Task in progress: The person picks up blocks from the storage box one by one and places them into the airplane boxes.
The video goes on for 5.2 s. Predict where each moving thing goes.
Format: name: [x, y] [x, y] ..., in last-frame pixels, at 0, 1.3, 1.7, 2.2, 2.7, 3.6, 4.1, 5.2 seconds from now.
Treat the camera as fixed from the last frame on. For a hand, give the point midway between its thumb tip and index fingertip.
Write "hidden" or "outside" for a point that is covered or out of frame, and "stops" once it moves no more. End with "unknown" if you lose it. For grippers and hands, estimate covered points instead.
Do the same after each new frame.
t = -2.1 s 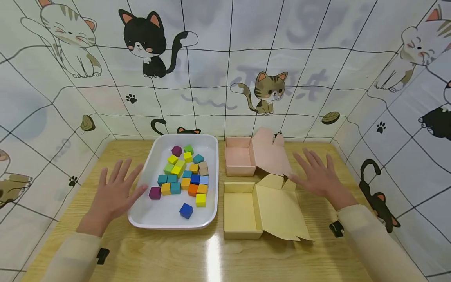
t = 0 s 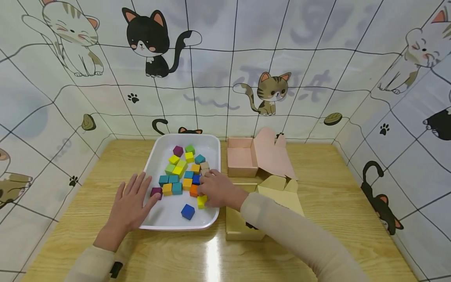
yellow cube block: [202, 201] [210, 173] [228, 159] [234, 148] [232, 146] stops
right hand: [205, 203] [214, 173] [233, 158] [239, 149] [236, 147] [233, 147] [234, 148] [238, 150]

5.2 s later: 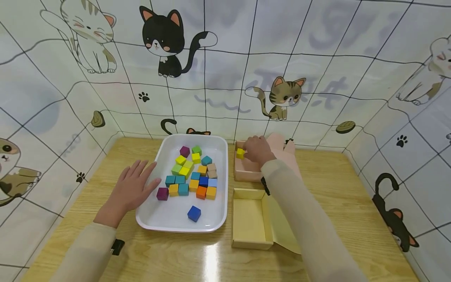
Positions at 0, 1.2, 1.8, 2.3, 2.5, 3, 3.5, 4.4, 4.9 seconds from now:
dark blue cube block: [194, 213] [194, 213] [194, 213] [194, 213] [194, 214] [193, 209] [212, 169] [247, 151] [246, 153]
right hand: [247, 154] [240, 151] [208, 186] [196, 211] [196, 215] [196, 210] [214, 171] [251, 152] [249, 152]

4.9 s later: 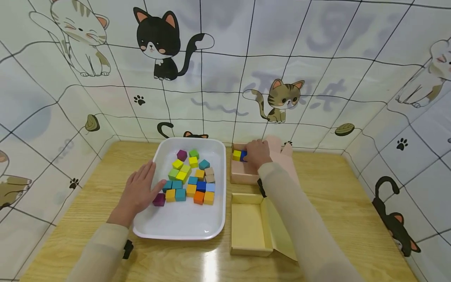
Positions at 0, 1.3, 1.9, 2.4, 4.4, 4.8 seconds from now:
red-orange cube block: [199, 197] [199, 197] [199, 197] [199, 197] [223, 163] [240, 153]
right hand: [247, 155] [236, 154] [215, 182] [207, 199] [227, 164] [244, 155]

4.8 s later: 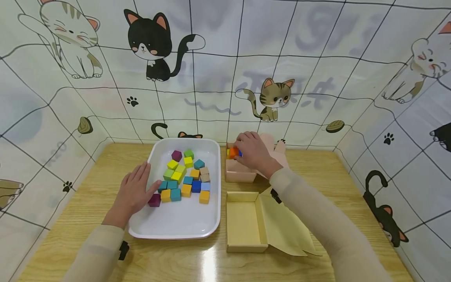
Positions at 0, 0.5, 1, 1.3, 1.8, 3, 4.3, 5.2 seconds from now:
red-orange cube block: [234, 152] [245, 151] [244, 154] stops
right hand: [238, 153] [248, 153] [249, 154] [248, 153] [248, 152] [211, 184] [207, 197] [206, 201]

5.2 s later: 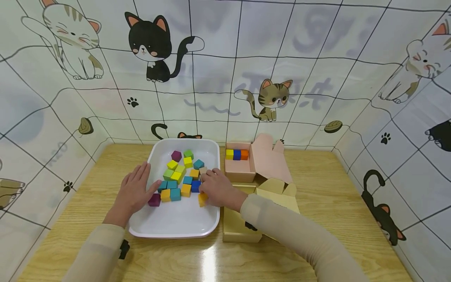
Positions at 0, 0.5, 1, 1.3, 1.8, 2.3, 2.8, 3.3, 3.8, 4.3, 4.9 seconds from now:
amber cube block: [202, 200] [201, 200] [207, 179] [218, 164] [236, 157] [232, 156] [228, 157] stops
right hand: [206, 200] [204, 199] [210, 179] [222, 165] [238, 155] [234, 156] [232, 157] [231, 153] [229, 153] [210, 177] [208, 187]

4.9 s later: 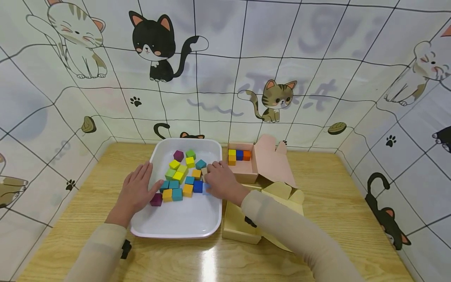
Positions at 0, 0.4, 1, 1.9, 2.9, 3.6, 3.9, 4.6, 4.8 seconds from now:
light blue cube block: [206, 188] [206, 189] [206, 191] [218, 164] [240, 159] stops
right hand: [210, 188] [211, 187] [210, 190] [223, 163] [244, 159] stops

